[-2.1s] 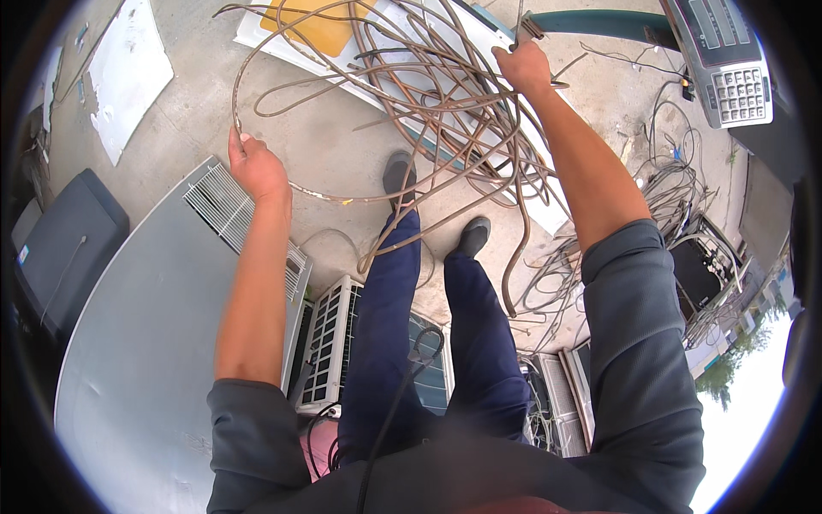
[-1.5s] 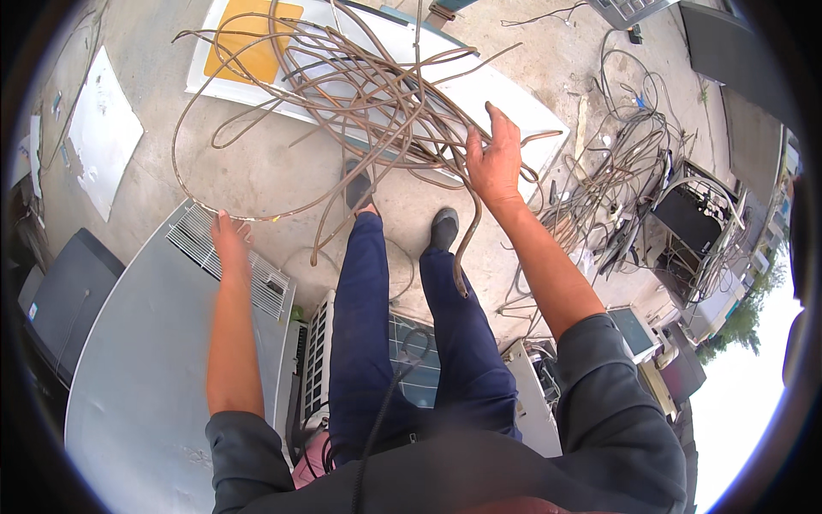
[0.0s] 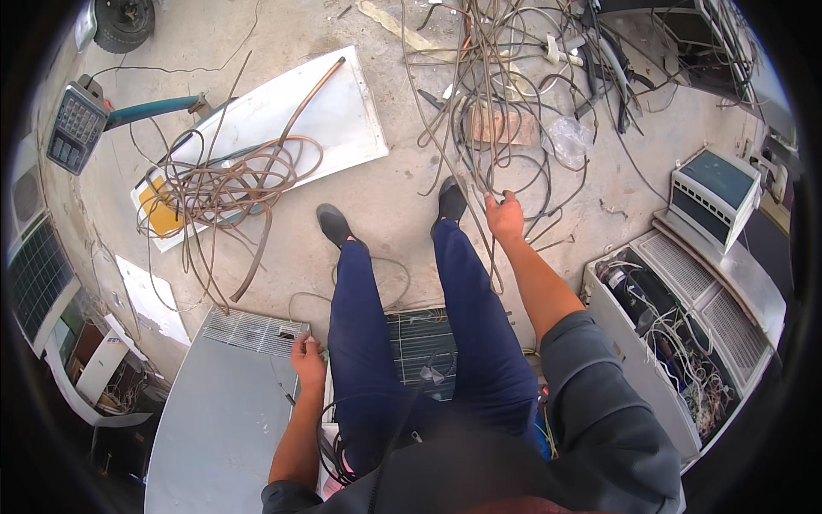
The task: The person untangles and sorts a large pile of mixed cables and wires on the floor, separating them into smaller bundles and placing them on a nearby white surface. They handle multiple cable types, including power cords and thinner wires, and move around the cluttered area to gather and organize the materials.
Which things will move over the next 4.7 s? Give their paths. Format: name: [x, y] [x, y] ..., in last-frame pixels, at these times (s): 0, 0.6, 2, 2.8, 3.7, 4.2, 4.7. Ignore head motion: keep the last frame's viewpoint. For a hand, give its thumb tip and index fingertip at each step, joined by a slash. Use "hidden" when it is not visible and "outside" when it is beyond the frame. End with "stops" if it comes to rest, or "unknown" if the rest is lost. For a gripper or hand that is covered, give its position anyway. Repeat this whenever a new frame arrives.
long looped copper tubing bundle: [482, 90] [478, 96] [667, 113] [346, 249] [207, 206] [215, 192] [218, 186]
short bent copper pipe: hidden hidden hidden [305, 288] [283, 351] [294, 328] [306, 290]
left hand: [311, 338]/[309, 331] [334, 290]/[330, 270] [521, 47]/[450, 37] [252, 308]/[259, 297] [258, 377]/[263, 362] [278, 345]/[285, 334] [289, 291]/[300, 290]
right hand: [487, 195]/[507, 194] [470, 145]/[488, 146] [747, 352]/[750, 367] [743, 285]/[763, 295] [264, 188]/[265, 171] [261, 180]/[258, 153] [254, 180]/[241, 152]

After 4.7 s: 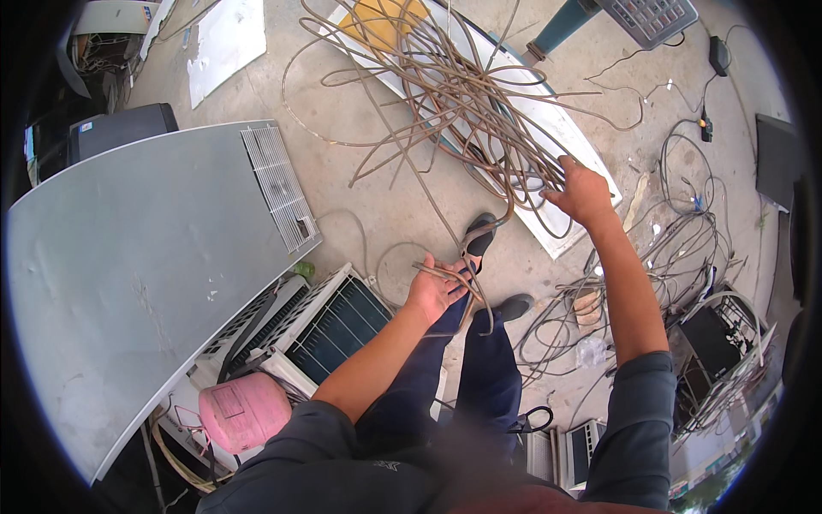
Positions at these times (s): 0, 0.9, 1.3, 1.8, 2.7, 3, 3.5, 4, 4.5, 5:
long looped copper tubing bundle: [475, 109] [491, 126] stops
short bent copper pipe: [460, 283] [357, 290] [342, 318] [534, 338] [582, 219] [560, 226] [552, 204] stops
long dark tubing bundle: hidden hidden hidden [661, 284] [661, 284] [661, 284] [661, 284] [631, 279] [653, 304] [689, 342]
left hand: [427, 252]/[446, 270] [329, 273]/[355, 279] [269, 274]/[308, 287] [488, 315]/[507, 324] [526, 377]/[505, 352] [518, 365]/[496, 342] [511, 351]/[494, 325] [509, 325]/[495, 305] [519, 332]/[506, 313] [527, 344]/[521, 319]
right hand: [547, 194]/[566, 171] [561, 158]/[577, 141] [429, 329]/[437, 302] [557, 346]/[561, 339] [584, 252]/[587, 256] [561, 256]/[564, 258] [601, 296]/[604, 295] [620, 273]/[612, 285] [644, 301]/[641, 309] [648, 385]/[644, 389]

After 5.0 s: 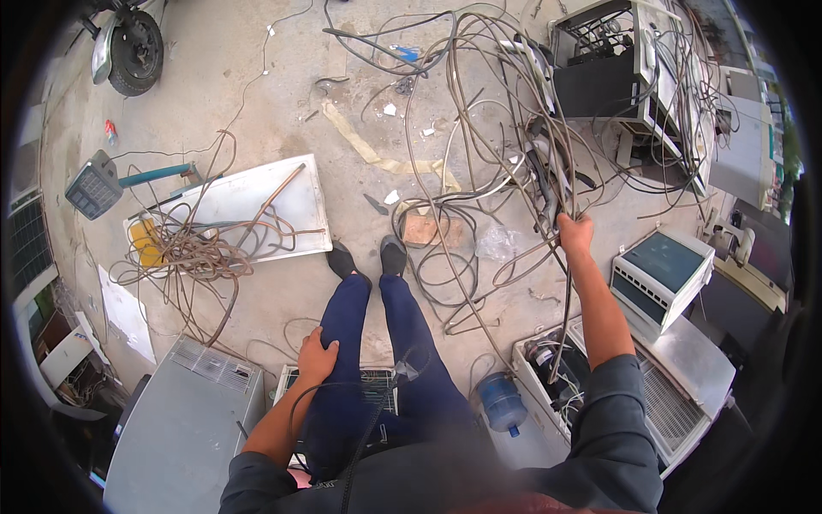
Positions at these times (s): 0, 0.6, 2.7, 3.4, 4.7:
long dark tubing bundle: [514, 141] [598, 186] hidden [112, 241] [167, 286]
left hand: [335, 339]/[318, 326] [407, 165]/[392, 147] [604, 63]/[557, 31] [378, 358]/[396, 344] [218, 309]/[229, 311]
right hand: [558, 217]/[564, 220] [624, 279]/[637, 288] unknown

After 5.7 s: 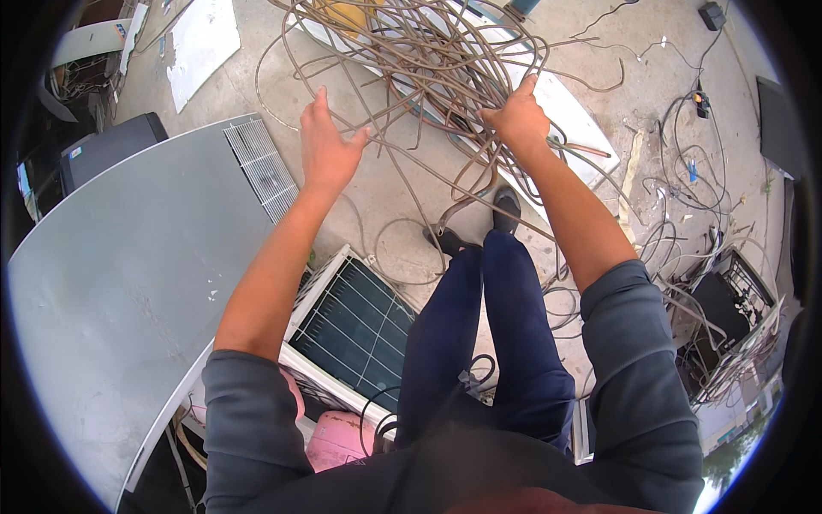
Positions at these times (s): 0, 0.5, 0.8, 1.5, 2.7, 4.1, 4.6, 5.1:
long dark tubing bundle: [443, 71] [442, 67] [437, 76] [429, 70] [457, 71] [460, 79] stops
left hand: [364, 127]/[319, 89] outside outside [400, 7]/[394, 4] [400, 46]/[398, 20] [364, 233]/[373, 232] [357, 317]/[361, 317] [346, 324]/[351, 316]
right hand: [482, 115]/[537, 82] [489, 124]/[531, 89] [486, 128]/[517, 104] [488, 129]/[519, 110] [481, 104]/[522, 84] [585, 130]/[596, 109] [567, 411]/[563, 416] [577, 372]/[575, 361]

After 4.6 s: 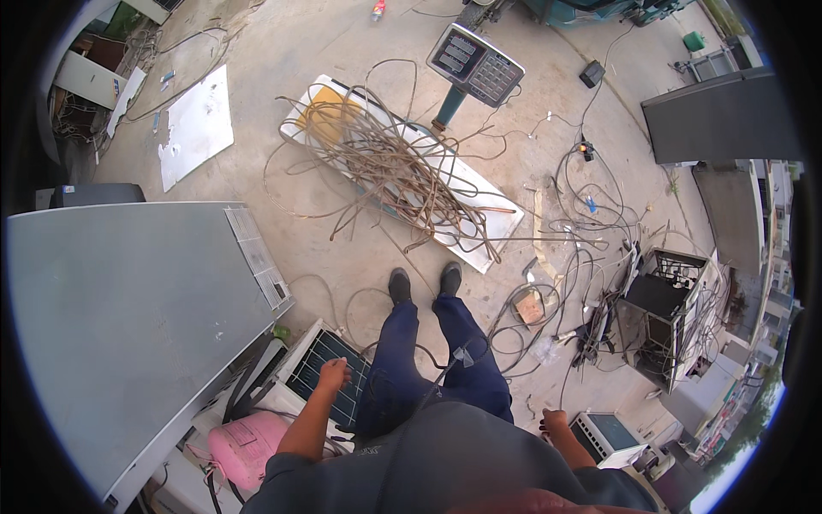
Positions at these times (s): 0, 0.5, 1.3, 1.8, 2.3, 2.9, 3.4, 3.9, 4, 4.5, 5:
left hand: [344, 358]/[346, 362] [340, 351]/[341, 350] [331, 334]/[330, 330] [452, 346]/[439, 336] [484, 290]/[472, 285] [468, 336]/[453, 330] [517, 398]/[501, 395] [564, 373]/[548, 368] [576, 369]/[560, 363] [590, 358]/[575, 351] [600, 347]/[586, 341]
right hand: [543, 409]/[542, 415] [532, 358]/[529, 355] [528, 411]/[524, 410] [511, 445]/[504, 444] [529, 425]/[521, 425] [629, 377]/[626, 378] [656, 358]/[648, 372] [667, 354]/[665, 358] [677, 354]/[676, 355] [697, 365]/[697, 363] [625, 398]/[620, 399]

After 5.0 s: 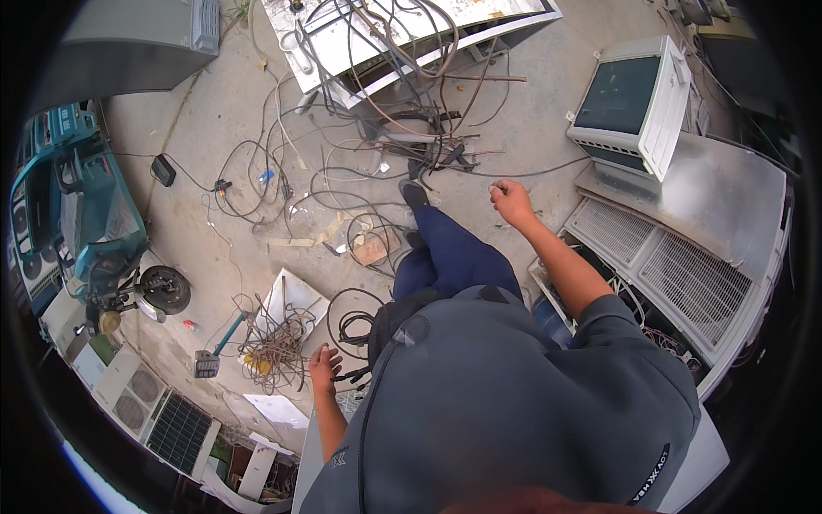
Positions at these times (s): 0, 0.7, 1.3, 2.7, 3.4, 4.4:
bent thick copper pipe bundle: outside outside outside [396, 23] [370, 350] [317, 346]
left hand: [324, 347]/[326, 344] [368, 368]/[371, 364] [512, 352]/[518, 352] [442, 307]/[415, 306] [372, 412]/[366, 399] [307, 371]/[302, 363]
right hand: [491, 188]/[492, 191] [532, 180]/[540, 175] outside [569, 117]/[557, 94] [433, 314]/[424, 299] [359, 338]/[368, 321]

